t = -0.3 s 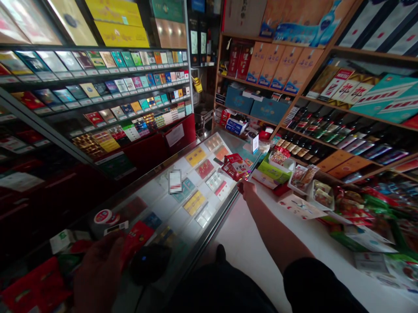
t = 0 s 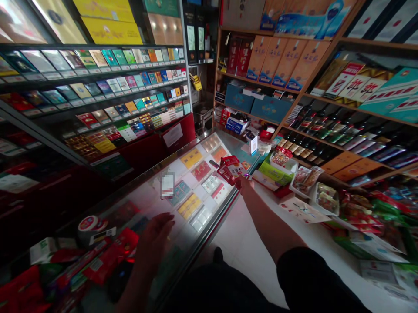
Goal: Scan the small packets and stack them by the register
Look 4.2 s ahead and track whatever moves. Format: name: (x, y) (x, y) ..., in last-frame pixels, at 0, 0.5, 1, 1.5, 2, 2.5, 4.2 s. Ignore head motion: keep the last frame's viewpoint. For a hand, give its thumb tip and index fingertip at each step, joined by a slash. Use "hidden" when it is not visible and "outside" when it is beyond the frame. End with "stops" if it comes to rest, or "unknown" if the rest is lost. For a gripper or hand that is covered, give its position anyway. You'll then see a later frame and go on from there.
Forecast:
red and white snack packet: (232, 170) (234, 169) (227, 187) (219, 191) (198, 204) (180, 206) (145, 213)
left hand: (173, 222)/(169, 218) (222, 203)/(218, 202) (216, 185)/(215, 187) (211, 195)/(208, 194) (187, 206)/(184, 209) unknown
right hand: (237, 175)/(239, 177) (238, 174)/(241, 176) (238, 194)/(240, 193) (229, 193)/(228, 195) (205, 200)/(207, 203) (186, 208)/(190, 211) (144, 223)/(151, 228)

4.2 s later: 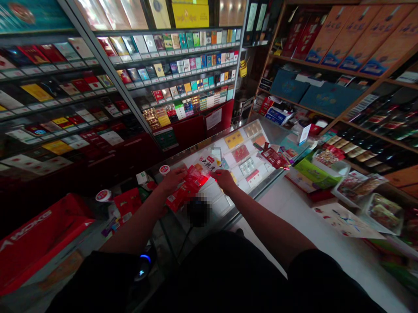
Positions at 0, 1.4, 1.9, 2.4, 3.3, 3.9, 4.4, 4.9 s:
red and white snack packet: (201, 170) (176, 193) (173, 181) stops
dark red snack packet: (273, 157) (273, 157) (273, 157) (273, 157) (273, 157) (274, 156) (271, 159) (263, 160)
left hand: (189, 173)/(188, 174) (166, 195)/(162, 199) (160, 202)/(157, 206) (173, 181)/(168, 184) (262, 153)/(262, 154) (267, 151)/(267, 151) (267, 152)/(263, 153) (258, 153)/(252, 155)
right hand: (209, 173)/(212, 179) (201, 186)/(204, 188) (211, 185)/(213, 188) (236, 178)/(237, 180) (280, 164)/(281, 166) (279, 164)/(279, 165) (279, 163)/(279, 168) (273, 164)/(271, 169)

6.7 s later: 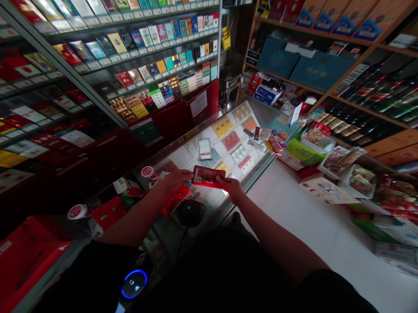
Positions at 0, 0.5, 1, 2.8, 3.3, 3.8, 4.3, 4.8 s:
dark red snack packet: (209, 177) (208, 180) (195, 180) (164, 191) stops
left hand: (195, 178)/(194, 178) (194, 180)/(193, 180) (178, 183)/(177, 183) (160, 195)/(158, 193) (231, 164)/(225, 163) (251, 145)/(250, 141) (252, 141)/(250, 141) (248, 148)/(248, 148)

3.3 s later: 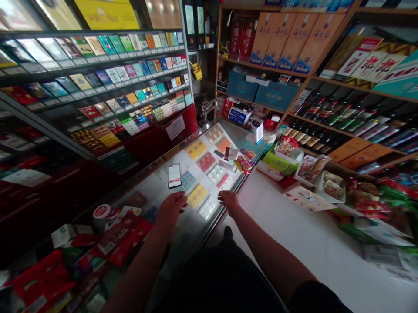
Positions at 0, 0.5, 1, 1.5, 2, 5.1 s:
slim white box: (227, 166) (227, 166) (227, 166) (224, 171) (210, 180) (133, 206)
left hand: (188, 196)/(185, 194) (218, 169)/(218, 163) (221, 163)/(220, 163) (217, 171)/(216, 172) (200, 181)/(197, 182) (101, 245)/(102, 244)
right hand: (218, 192)/(220, 193) (237, 172)/(239, 171) (234, 167)/(236, 167) (231, 173)/(234, 174) (223, 180)/(225, 183) (176, 220)/(179, 219)

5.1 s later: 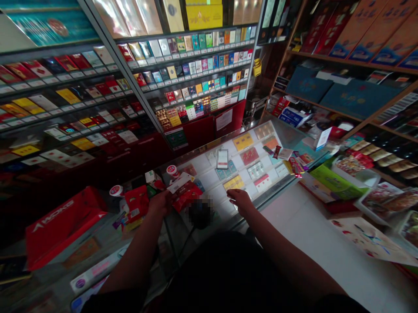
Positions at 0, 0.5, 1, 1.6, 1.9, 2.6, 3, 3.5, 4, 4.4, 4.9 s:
dark green gum pack: (268, 150) (268, 150) (268, 150) (268, 150) (268, 150) (268, 150) (266, 149) (266, 150) (261, 158) (245, 169) (225, 180)
left hand: (172, 190)/(172, 190) (170, 189)/(169, 188) (205, 169)/(203, 169) (254, 156)/(252, 157) (262, 148)/(262, 149) (263, 147)/(264, 145) (263, 147)/(264, 147) (267, 144)/(266, 146) (260, 154)/(260, 154) (242, 165)/(241, 164) (221, 180)/(220, 175)
right hand: (227, 191)/(228, 193) (233, 190)/(233, 192) (249, 184)/(249, 186) (273, 166)/(271, 165) (278, 159)/(277, 157) (273, 151)/(275, 145) (276, 150)/(272, 149) (276, 151)/(275, 150) (271, 158)/(268, 161) (255, 167)/(252, 171) (233, 181)/(234, 180)

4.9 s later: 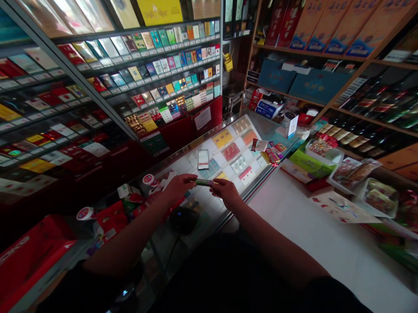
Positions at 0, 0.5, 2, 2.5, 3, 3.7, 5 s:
dark green gum pack: (204, 183) (196, 186) (195, 191) (194, 194) (193, 194) (192, 194) hidden
left hand: (197, 184)/(198, 178) (189, 188)/(190, 180) (185, 185)/(186, 189) (179, 187)/(185, 188) (179, 189)/(185, 190) (182, 196)/(184, 190) (157, 173)/(156, 173)
right hand: (210, 183)/(212, 181) (202, 188)/(204, 184) (202, 191)/(205, 189) (200, 196)/(205, 191) (201, 197)/(204, 192) (198, 194)/(201, 191) (203, 196)/(203, 196)

